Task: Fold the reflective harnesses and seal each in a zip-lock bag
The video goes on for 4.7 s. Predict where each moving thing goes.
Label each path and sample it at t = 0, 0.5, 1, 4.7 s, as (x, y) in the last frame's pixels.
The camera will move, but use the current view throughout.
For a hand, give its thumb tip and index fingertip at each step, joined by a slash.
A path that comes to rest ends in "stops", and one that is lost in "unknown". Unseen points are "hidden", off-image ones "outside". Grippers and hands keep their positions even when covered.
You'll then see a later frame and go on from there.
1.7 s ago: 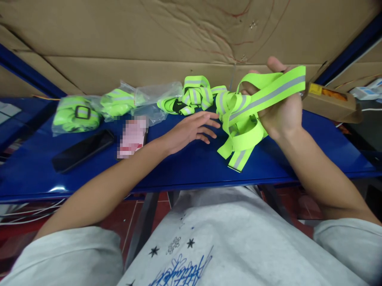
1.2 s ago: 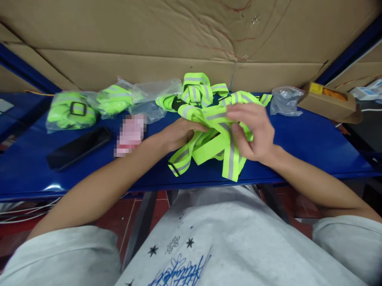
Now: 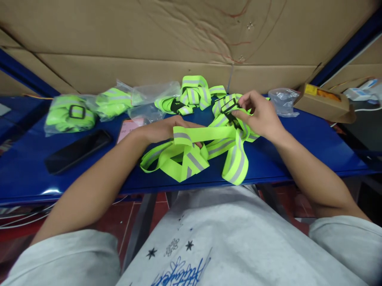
neon yellow reflective harness: (206, 147) (201, 157) (199, 157) (214, 114)
left hand: (196, 142)/(195, 146) (208, 141)/(212, 124) (215, 138)/(216, 126) unknown
right hand: (232, 113)/(236, 106) (225, 137)/(217, 135) (223, 146)/(221, 130) (295, 132)/(288, 128)

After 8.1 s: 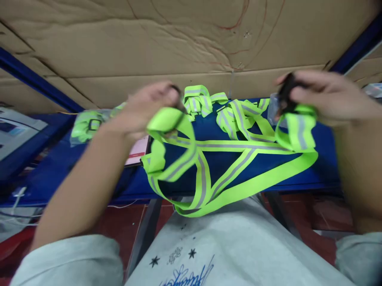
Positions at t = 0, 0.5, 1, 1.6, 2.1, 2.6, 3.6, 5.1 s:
neon yellow reflective harness: (218, 163) (215, 172) (215, 172) (213, 165) (215, 147) (218, 135) (210, 133) (212, 140)
left hand: (185, 97)/(178, 103) (225, 155)/(221, 128) (230, 159)/(228, 124) (222, 140)/(224, 125) (222, 76)/(220, 60) (223, 49)/(222, 42) (214, 57)/(215, 64) (220, 84)/(213, 70)
right hand: (272, 104)/(256, 95) (229, 139)/(227, 139) (219, 143)/(224, 144) (223, 91)/(229, 93) (233, 72)/(246, 72) (242, 32)/(245, 10) unknown

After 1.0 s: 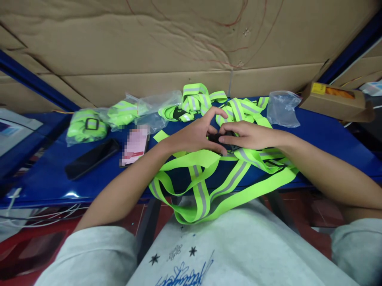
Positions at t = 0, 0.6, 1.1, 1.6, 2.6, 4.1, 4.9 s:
neon yellow reflective harness: (215, 171) (213, 164) (215, 146) (217, 134) (210, 132) (212, 139) (213, 140)
left hand: (230, 157)/(228, 122) (222, 139)/(224, 124) (222, 74)/(220, 57) (224, 45)/(222, 38) (214, 54)/(215, 61) (220, 82)/(213, 67) (224, 83)/(218, 74)
right hand: (219, 142)/(224, 143) (224, 89)/(229, 91) (233, 69)/(246, 70) (243, 29)/(246, 5) unknown

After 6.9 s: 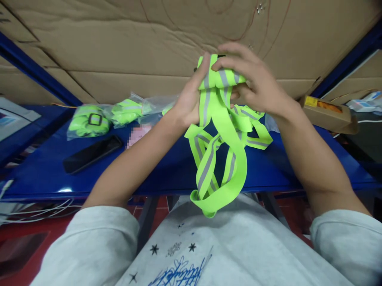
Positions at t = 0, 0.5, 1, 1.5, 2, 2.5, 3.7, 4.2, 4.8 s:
neon yellow reflective harness: (218, 119) (176, 59) (175, 62) (158, 50) (167, 42) (189, 61) (218, 74) (241, 76) (225, 82)
right hand: (228, 93)/(213, 72) (193, 111)/(202, 119) (206, 88)/(207, 96) (203, 101)/(203, 104) (208, 90)/(209, 95) (207, 115)/(194, 108) (225, 74)/(226, 35) (237, 62)/(244, 40) (229, 72)/(216, 47)

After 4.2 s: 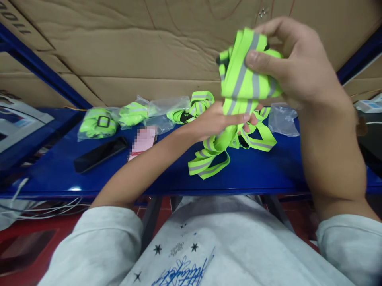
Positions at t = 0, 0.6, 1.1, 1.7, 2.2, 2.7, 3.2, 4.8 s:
neon yellow reflective harness: (245, 79) (228, 85) (220, 81) (242, 63) (242, 61) (237, 63) (235, 69) (215, 89)
left hand: (258, 116)/(262, 111) (240, 74)/(252, 79) (232, 92)/(232, 80) (241, 89)/(242, 82) (251, 119)/(249, 110) (248, 103)/(237, 72) (238, 88)/(251, 92) (215, 57)/(225, 70)
right hand: (240, 65)/(247, 45) (233, 76)/(221, 52) (240, 73)/(237, 34) (241, 66)/(246, 35) (260, 64)/(245, 30) (241, 67)/(240, 33) (253, 65)/(233, 46) (226, 95)/(207, 76)

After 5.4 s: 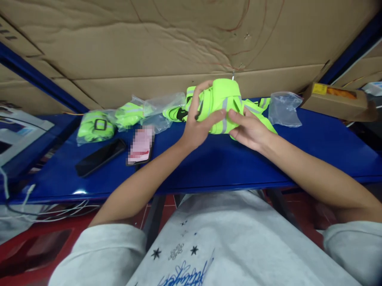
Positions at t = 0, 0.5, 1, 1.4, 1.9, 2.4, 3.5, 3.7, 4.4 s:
neon yellow reflective harness: (220, 106) (237, 101) (237, 104) (253, 101) (255, 105) (240, 123) (242, 148) (236, 143) (236, 134)
clear zip-lock bag: (164, 102) (164, 102) (155, 71) (221, 146) (218, 133) (204, 139) (200, 142) (196, 138) (194, 139)
left hand: (228, 110)/(217, 86) (151, 71)/(157, 89) (144, 75)/(136, 75) (233, 153)/(244, 122) (230, 151)/(224, 109) (228, 152)/(220, 110) (235, 164)/(237, 126) (230, 161)/(234, 123) (237, 154)/(228, 110)
right hand: (227, 110)/(217, 105) (232, 105)/(236, 98) (232, 105)/(237, 98) (246, 100)/(248, 95) (251, 106)/(252, 101) (235, 130)/(238, 116) (235, 150)/(232, 137) (230, 143)/(236, 127) (230, 130)/(235, 118)

